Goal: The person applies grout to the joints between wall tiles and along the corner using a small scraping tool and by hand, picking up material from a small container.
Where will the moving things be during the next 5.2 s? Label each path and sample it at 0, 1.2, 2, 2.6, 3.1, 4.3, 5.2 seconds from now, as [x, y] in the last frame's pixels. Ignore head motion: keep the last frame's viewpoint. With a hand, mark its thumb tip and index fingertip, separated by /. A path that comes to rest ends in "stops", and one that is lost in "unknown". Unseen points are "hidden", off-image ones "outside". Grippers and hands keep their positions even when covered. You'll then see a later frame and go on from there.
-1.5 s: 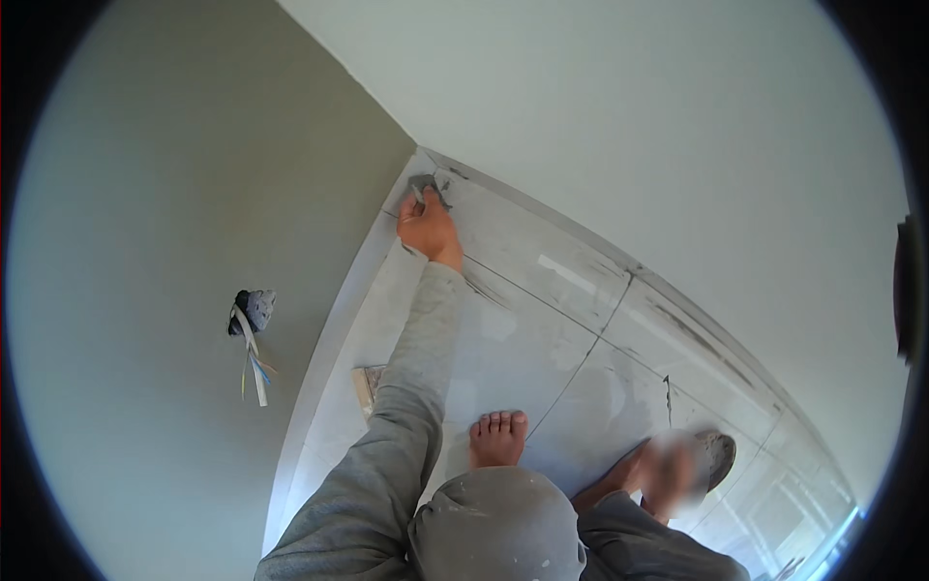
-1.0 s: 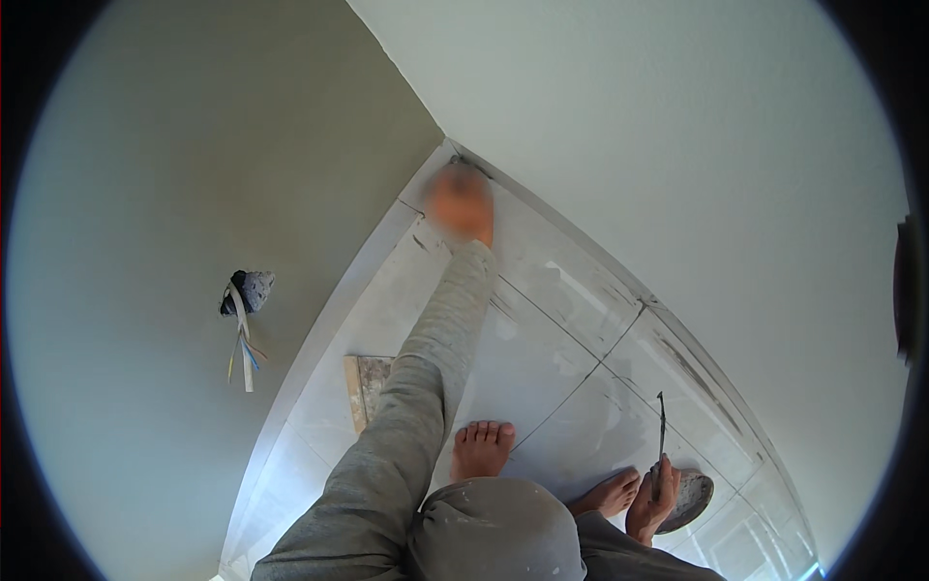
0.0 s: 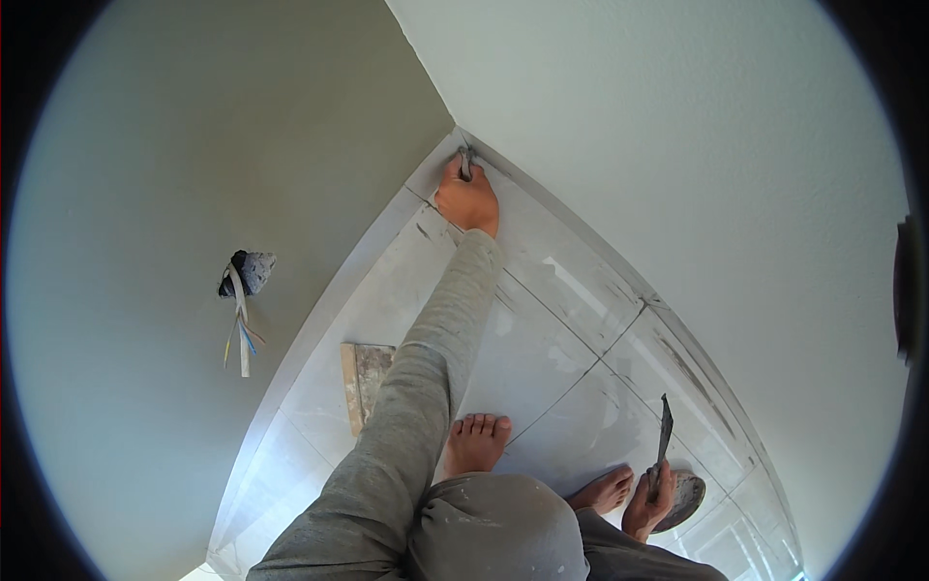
small gray grout scraper: [466, 161] [521, 187] [587, 370] [587, 406] [573, 446] [598, 482] [605, 481]
putty knife with green-tipped handle: [662, 449] [676, 441] [696, 509] [721, 469] [665, 480] [619, 451] [619, 451]
round grout container: [679, 498] [679, 498] [665, 500] [657, 464] [585, 441] stops
left hand: [474, 166]/[461, 161] [528, 197]/[516, 190] [583, 371]/[586, 354] [582, 406]/[587, 386] [560, 449]/[573, 425] [532, 459]/[551, 432] [536, 333]/[538, 313]
right hand: [648, 478]/[664, 459] [658, 471]/[673, 453] [676, 523]/[691, 522] [698, 480]/[700, 474] [640, 497]/[647, 486] [593, 494]/[599, 486] [595, 487]/[601, 474]

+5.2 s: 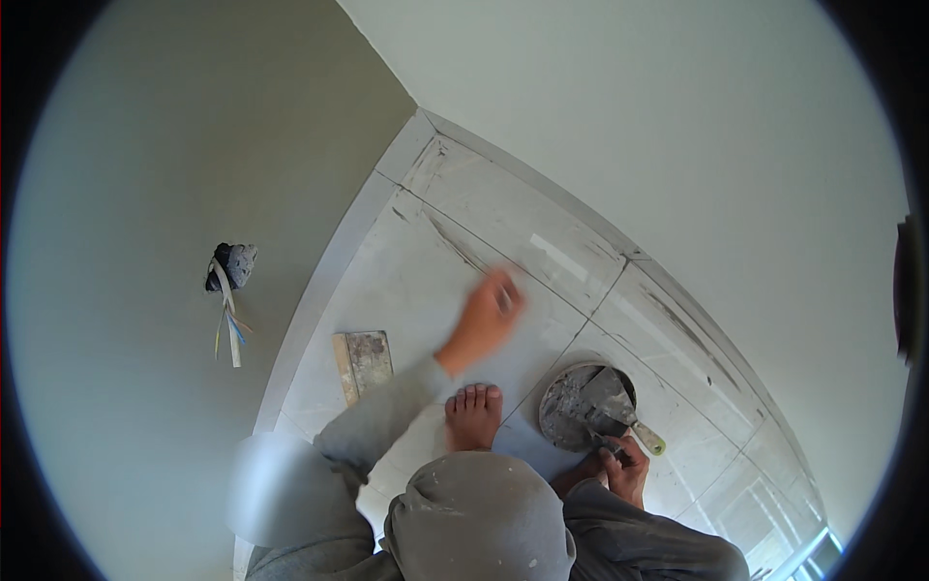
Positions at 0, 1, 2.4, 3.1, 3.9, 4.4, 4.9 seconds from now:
small gray grout scraper: [611, 446] [616, 441] [619, 435] [639, 427] stops
left hand: [520, 300]/[520, 280] [539, 200]/[494, 172] [544, 205]/[498, 177] [550, 435]/[558, 419] [552, 295]/[539, 264] [613, 258]/[564, 219] [576, 226]/[526, 195]
right hand: [601, 453]/[606, 440] [608, 450]/[613, 436] [617, 446]/[621, 433] [634, 436]/[644, 433] [634, 435]/[642, 426] stops

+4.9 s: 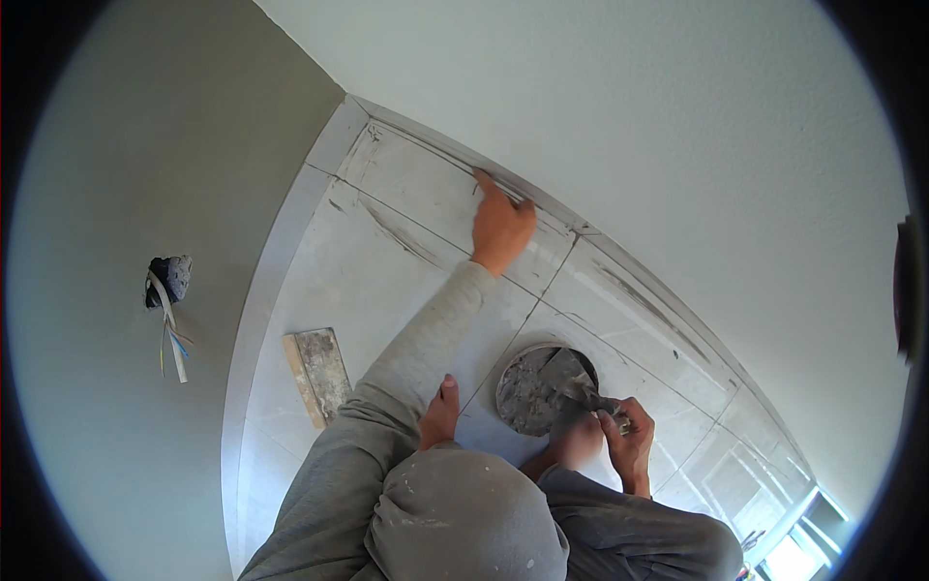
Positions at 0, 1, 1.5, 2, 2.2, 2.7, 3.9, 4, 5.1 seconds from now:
small gray grout scraper: [607, 405] [611, 410] [613, 410] [614, 406] [616, 406] [613, 406] [615, 412] [617, 413] [604, 373]
left hand: [523, 204]/[469, 176] [592, 269]/[541, 222] [563, 342]/[572, 301] [509, 413]/[523, 387] [520, 410]/[528, 393] [594, 276]/[560, 232] [586, 291]/[571, 238] [584, 290]/[569, 237] [399, 150]/[379, 127]
right hand: [601, 417]/[608, 404] [608, 418]/[612, 411] [608, 418]/[612, 412] [607, 417]/[614, 406] [609, 417]/[616, 406] [613, 416]/[616, 409] [611, 419]/[617, 414] [612, 420]/[618, 415] [600, 381]/[604, 373]

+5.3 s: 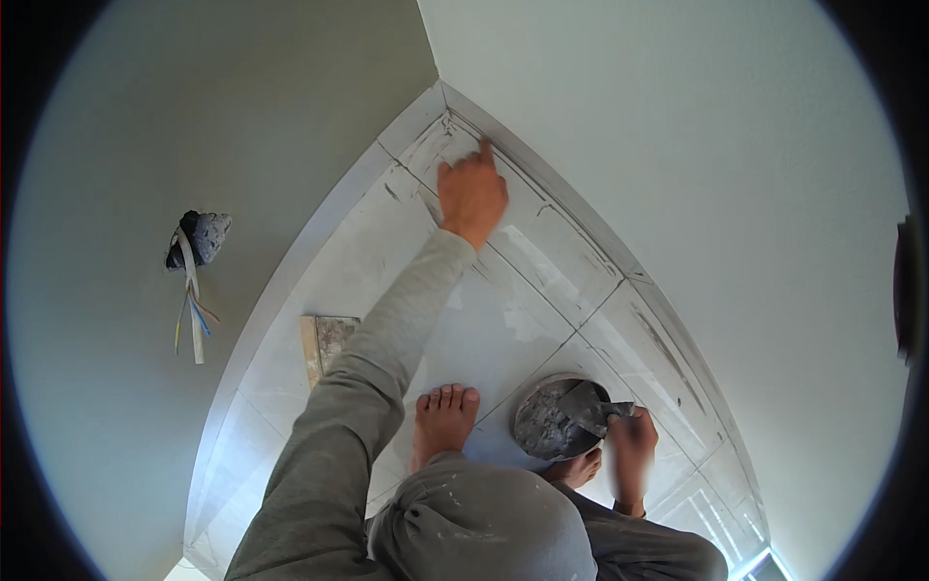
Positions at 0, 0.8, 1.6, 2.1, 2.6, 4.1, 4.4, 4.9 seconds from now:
small gray grout scraper: [618, 411] hidden [616, 414] [624, 416] [621, 419] [620, 422] [619, 422] [624, 430]
left hand: [490, 176]/[481, 141] [513, 186]/[494, 152] [452, 152]/[440, 113] [518, 392]/[523, 383] [513, 439]/[511, 437] [421, 145]/[437, 116] [425, 149]/[439, 110] [442, 277]/[444, 270]

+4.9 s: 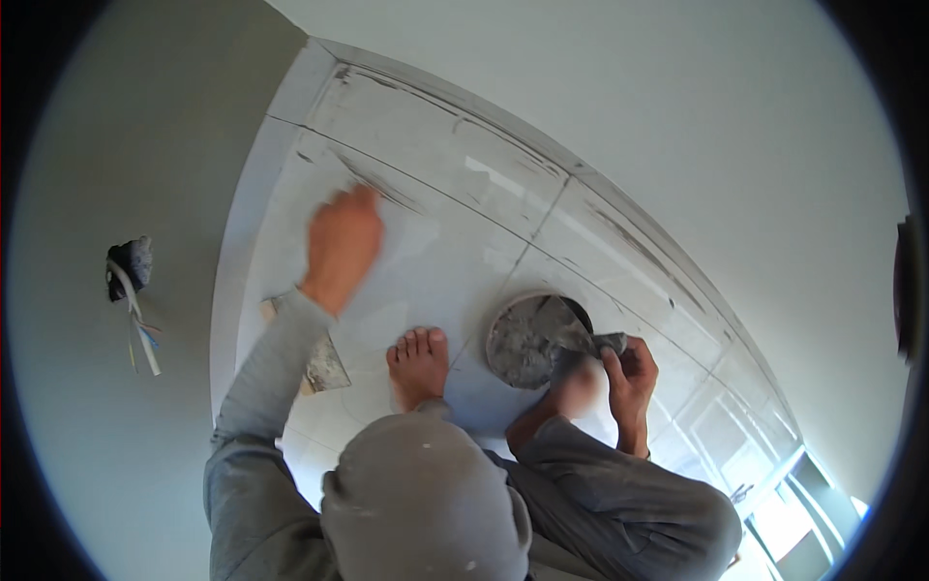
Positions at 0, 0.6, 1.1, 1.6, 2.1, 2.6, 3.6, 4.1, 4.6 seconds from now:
left hand: [370, 225]/[371, 217] [490, 373]/[487, 372] [396, 163]/[391, 150] [345, 61]/[341, 62] [340, 55]/[335, 42] [367, 83]/[340, 61] [351, 98]/[319, 51] [354, 95]/[318, 53] [352, 94]/[313, 47]

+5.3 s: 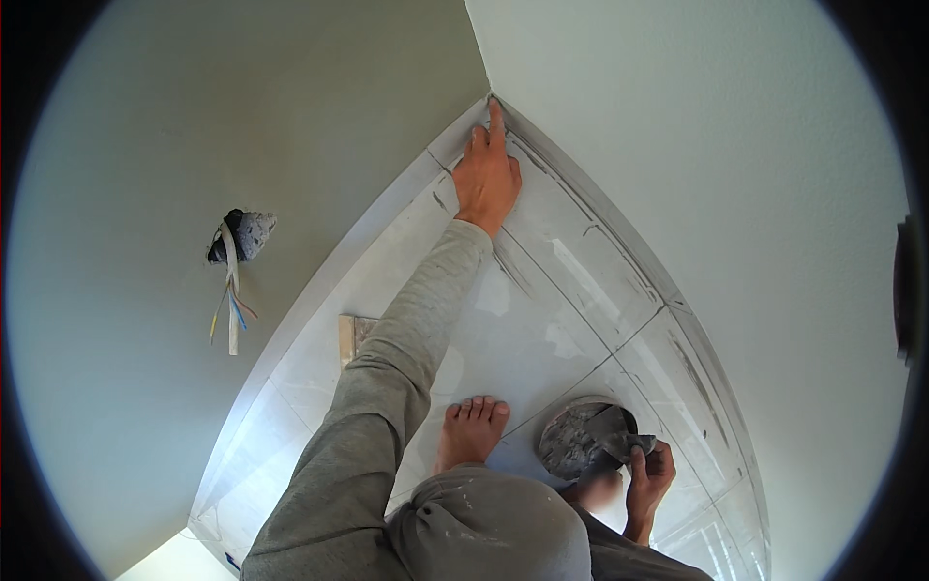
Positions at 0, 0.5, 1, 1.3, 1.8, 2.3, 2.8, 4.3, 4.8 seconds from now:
left hand: [504, 158]/[489, 105] [512, 163]/[495, 123] [510, 168]/[503, 133] [505, 159]/[495, 123] [491, 166]/[493, 125] [429, 220]/[436, 171] [542, 441]/[559, 432] [516, 277]/[523, 250] [480, 163]/[488, 126]

